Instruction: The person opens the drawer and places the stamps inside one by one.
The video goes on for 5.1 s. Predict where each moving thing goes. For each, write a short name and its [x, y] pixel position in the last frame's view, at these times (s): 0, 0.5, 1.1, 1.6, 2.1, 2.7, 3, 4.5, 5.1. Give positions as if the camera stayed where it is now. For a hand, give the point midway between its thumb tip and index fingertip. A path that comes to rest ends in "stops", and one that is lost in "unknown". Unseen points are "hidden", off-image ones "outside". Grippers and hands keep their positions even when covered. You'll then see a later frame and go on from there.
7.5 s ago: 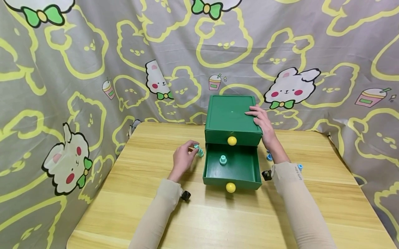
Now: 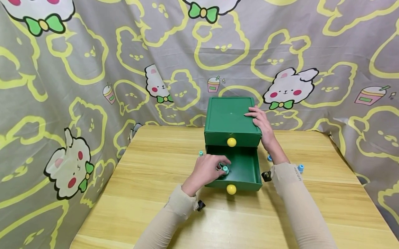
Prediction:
left hand: [229, 169] [230, 169] [231, 169] [231, 168] [231, 167] [231, 167] [231, 167] [193, 138] [201, 152]

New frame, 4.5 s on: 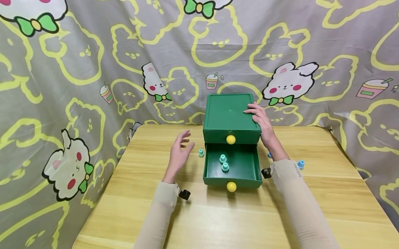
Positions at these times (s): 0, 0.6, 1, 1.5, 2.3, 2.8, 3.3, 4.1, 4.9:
teal stamp: [201, 153] [201, 153] [202, 153] [202, 154] [198, 145] [202, 144] [212, 146] [238, 154] [247, 158]
left hand: [192, 136] [201, 150] [202, 153] [203, 154] [199, 145] [202, 143] [213, 145] [241, 153] [251, 159]

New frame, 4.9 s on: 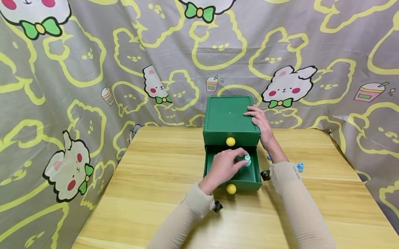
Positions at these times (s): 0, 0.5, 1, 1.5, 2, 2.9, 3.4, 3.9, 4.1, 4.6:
teal stamp: [247, 160] [244, 163] [244, 166] [243, 167] [239, 168] [240, 171] [243, 167] stops
left hand: [250, 160] [248, 163] [248, 167] [248, 169] [247, 170] [248, 167] [242, 168] [238, 191] stops

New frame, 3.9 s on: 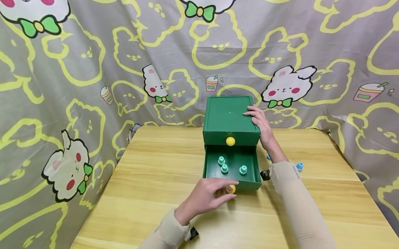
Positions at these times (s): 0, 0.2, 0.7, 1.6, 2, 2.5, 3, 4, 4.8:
green drawer with yellow knob: [232, 172] [232, 172] [232, 172] [233, 169] [232, 165] [232, 161] [232, 158] [231, 154] [231, 152]
left hand: [238, 191] [235, 191] [236, 192] [237, 185] [236, 179] [235, 172] [234, 165] [233, 157] [234, 155]

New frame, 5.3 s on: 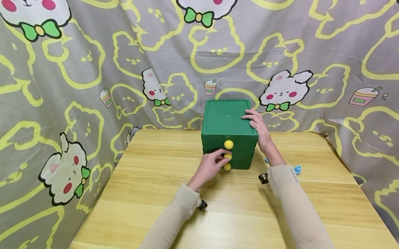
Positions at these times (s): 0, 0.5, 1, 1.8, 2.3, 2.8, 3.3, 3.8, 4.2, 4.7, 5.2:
left hand: [232, 158] [232, 158] [229, 156] [218, 139] [214, 129] [217, 128] [218, 123] stops
right hand: [248, 119] [248, 119] [248, 119] [248, 118] [257, 126] [243, 160] [233, 160] [230, 160] stops

